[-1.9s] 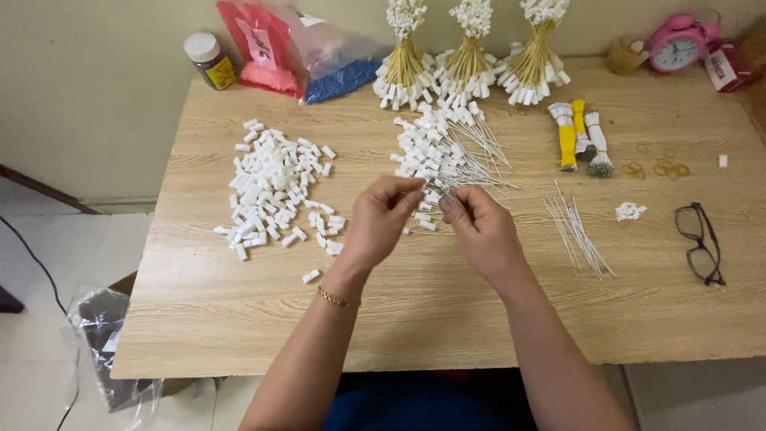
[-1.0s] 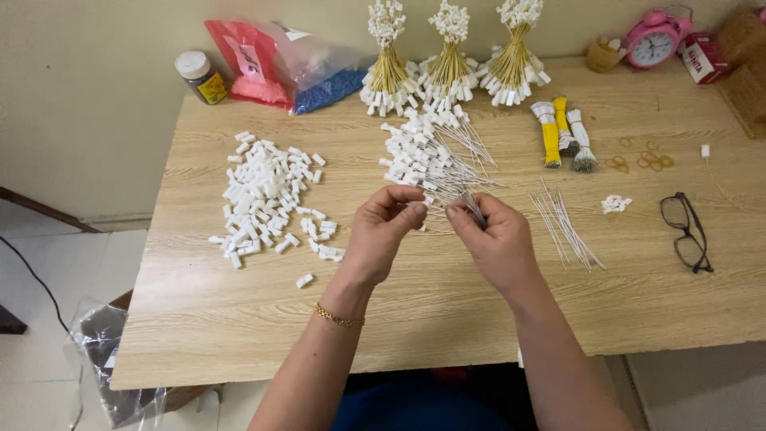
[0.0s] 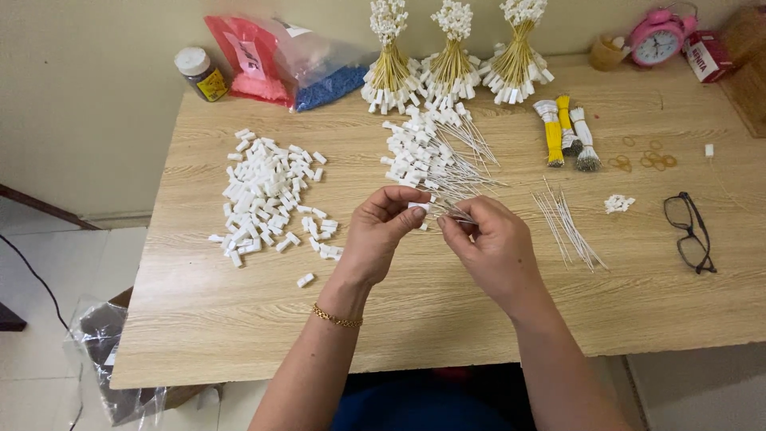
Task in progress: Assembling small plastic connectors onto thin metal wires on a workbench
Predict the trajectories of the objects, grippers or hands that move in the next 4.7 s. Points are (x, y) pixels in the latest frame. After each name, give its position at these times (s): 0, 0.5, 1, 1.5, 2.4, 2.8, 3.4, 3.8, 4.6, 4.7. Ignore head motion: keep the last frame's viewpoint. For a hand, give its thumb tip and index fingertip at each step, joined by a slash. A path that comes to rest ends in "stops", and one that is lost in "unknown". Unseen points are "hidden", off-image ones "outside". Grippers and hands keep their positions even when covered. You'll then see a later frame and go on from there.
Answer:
bunch of thin metal wires: (456, 213) (456, 212) (451, 212) (451, 215) (503, 188) (473, 206) (447, 225) (454, 230) stops
white plastic connector: (305, 280) (305, 280) (305, 280) (305, 280) (305, 280) (346, 262) (418, 230) (423, 225) (403, 226) (404, 226)
left hand: (424, 211)/(418, 193) (424, 209)/(418, 192) (427, 209)/(421, 192) (426, 210)/(421, 194) (407, 210)/(403, 194) (317, 282)/(309, 269) (414, 237)/(417, 228) (415, 222)/(418, 221) (411, 227)/(408, 218) (412, 227)/(409, 218)
right hand: (445, 219)/(449, 219) (444, 218)/(451, 218) (442, 216)/(445, 215) (440, 213)/(444, 218) (496, 187)/(492, 189) (459, 211)/(458, 209) (434, 227)/(432, 228) (439, 230)/(435, 230) stops

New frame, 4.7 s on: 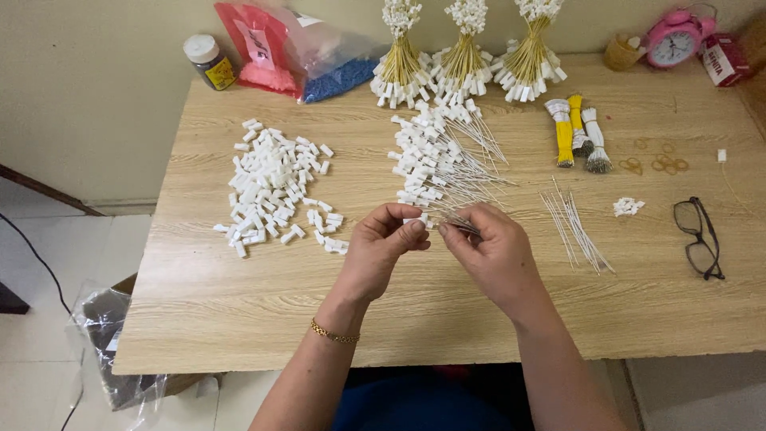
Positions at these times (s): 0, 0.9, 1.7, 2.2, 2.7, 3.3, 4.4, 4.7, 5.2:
bunch of thin metal wires: (463, 226) (453, 229) (442, 226) (431, 219) (446, 203) (436, 226) (452, 233) stops
white plastic connector: (413, 221) (430, 223) hidden hidden hidden hidden hidden hidden hidden
left hand: (420, 224)/(417, 214) (424, 224)/(427, 216) (425, 227)/(426, 221) (382, 219)/(380, 202) (337, 246)/(341, 237) (417, 223)/(423, 218) (418, 223)/(422, 228) stops
right hand: (443, 229)/(448, 230) (438, 233)/(441, 233) (439, 232)/(442, 239) (420, 223)/(424, 228) (440, 203)/(436, 205) (433, 231)/(431, 238) (432, 233)/(431, 231) stops

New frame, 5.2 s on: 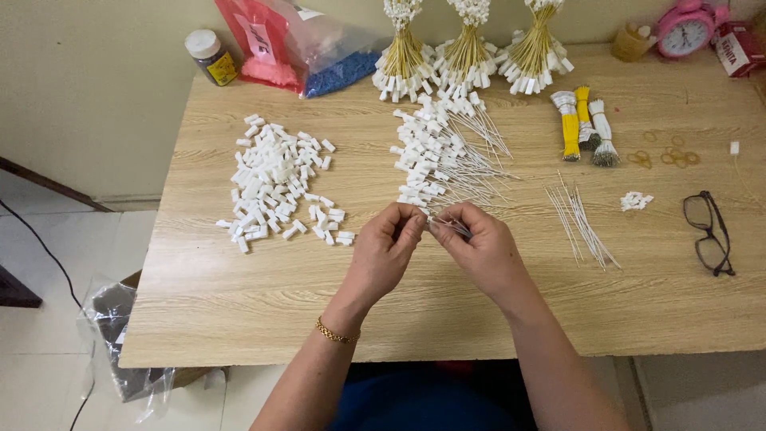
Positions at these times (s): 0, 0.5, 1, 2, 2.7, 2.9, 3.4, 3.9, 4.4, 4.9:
bunch of thin metal wires: (454, 226) (450, 226) (451, 228) (456, 217) (462, 222) (461, 223) (458, 225) (446, 216) (451, 200) (445, 215)
left hand: (419, 217)/(424, 224) (418, 217)/(422, 223) (416, 218)/(419, 225) (420, 212)/(425, 219) (401, 204)/(416, 208) (402, 204)/(417, 209) (412, 210)/(419, 212) (405, 203)/(408, 204) (350, 247)/(347, 230) (357, 241)/(355, 233)
right hand: (435, 223)/(434, 221) (435, 229)/(431, 223) (434, 230)/(432, 223) (436, 220)/(439, 223) (439, 222)/(440, 222) (439, 223)/(440, 225) (439, 221)/(441, 227) (429, 216)/(443, 230) (447, 201)/(449, 215) (435, 220)/(437, 216)

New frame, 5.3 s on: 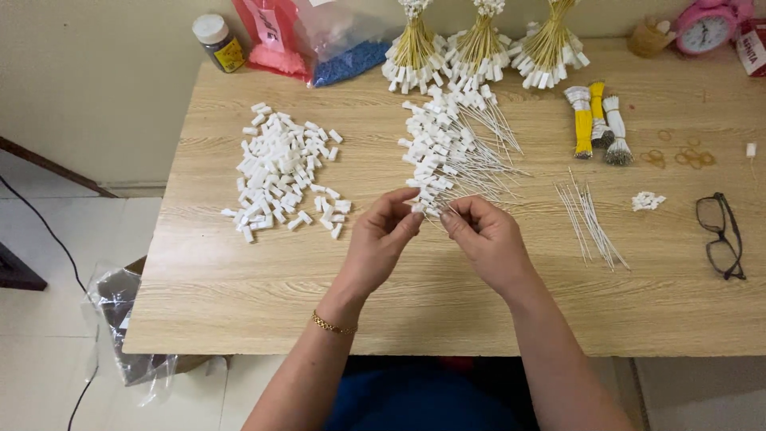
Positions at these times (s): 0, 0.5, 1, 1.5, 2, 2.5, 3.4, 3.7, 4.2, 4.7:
white plastic connector: (419, 208) (435, 210) (434, 214) (423, 217) (434, 217) (444, 224) (422, 207) (421, 207) (425, 208) (427, 211)
left hand: (419, 217)/(416, 195) (427, 210)/(429, 209) (418, 210)/(428, 213) (418, 224)/(425, 201) (427, 219)/(436, 208) (454, 230)/(455, 209) (416, 209)/(420, 193) (415, 210)/(417, 195) (418, 212)/(421, 196) (420, 215)/(422, 201)

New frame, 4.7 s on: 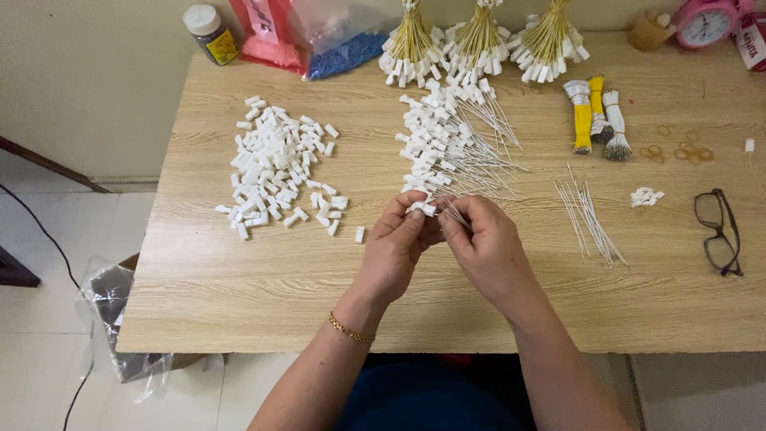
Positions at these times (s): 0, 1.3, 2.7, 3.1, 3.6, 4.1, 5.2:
bunch of thin metal wires: (456, 215) (451, 216) (468, 213) (464, 217) (462, 214) (456, 207) (459, 199)
white plastic connector: (359, 233) (426, 206) (429, 211) (426, 208) (427, 204) (430, 206) hidden
left hand: (418, 213)/(420, 198) (416, 213)/(420, 202) (418, 211)/(428, 190) (417, 210)/(421, 193) (414, 203)/(415, 194) (422, 204)/(421, 196) (337, 226)/(333, 226)
right hand: (445, 215)/(447, 218) (442, 210)/(441, 219) (445, 209)/(446, 209) (444, 214)/(445, 209) (445, 215)/(447, 217) (450, 208)/(448, 219) (455, 202)/(450, 186)

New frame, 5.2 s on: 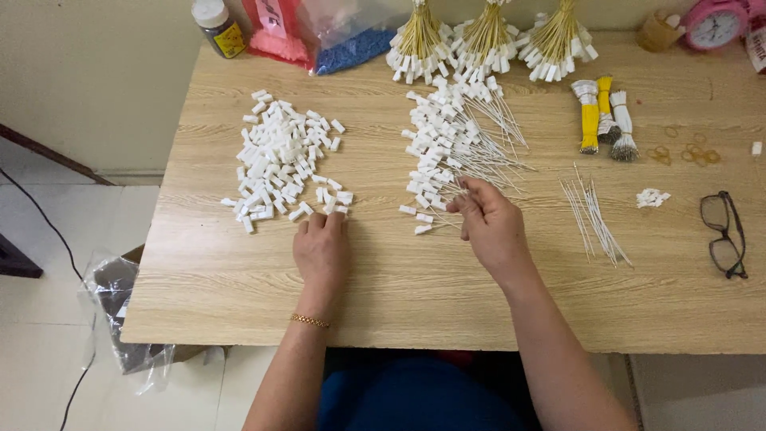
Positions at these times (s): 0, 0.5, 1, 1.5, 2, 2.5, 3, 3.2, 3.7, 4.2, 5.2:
bunch of thin metal wires: (467, 195) (472, 203) (465, 206) (468, 212) (464, 211) (460, 217) (460, 220) (462, 218) (467, 217) (460, 217) (456, 211)
white plastic connector: hidden hidden hidden hidden hidden hidden (401, 195) (417, 196) (427, 202) stops
left hand: (343, 221)/(339, 221) (360, 220)/(357, 220) (343, 221)/(339, 208) (351, 218)/(349, 209) (349, 220)/(347, 216) (363, 219)/(354, 222) (403, 201)/(405, 182) (408, 194)/(410, 181) (416, 201)/(416, 190) stops
right hand: (463, 198)/(458, 182) (459, 203)/(458, 199) (455, 204)/(451, 209) (450, 209)/(450, 208) (447, 209)/(446, 216) (442, 215)/(440, 221) (441, 219)/(444, 222) (441, 219)/(443, 219) (445, 214)/(449, 215) (442, 213)/(441, 214) (445, 210)/(447, 216)

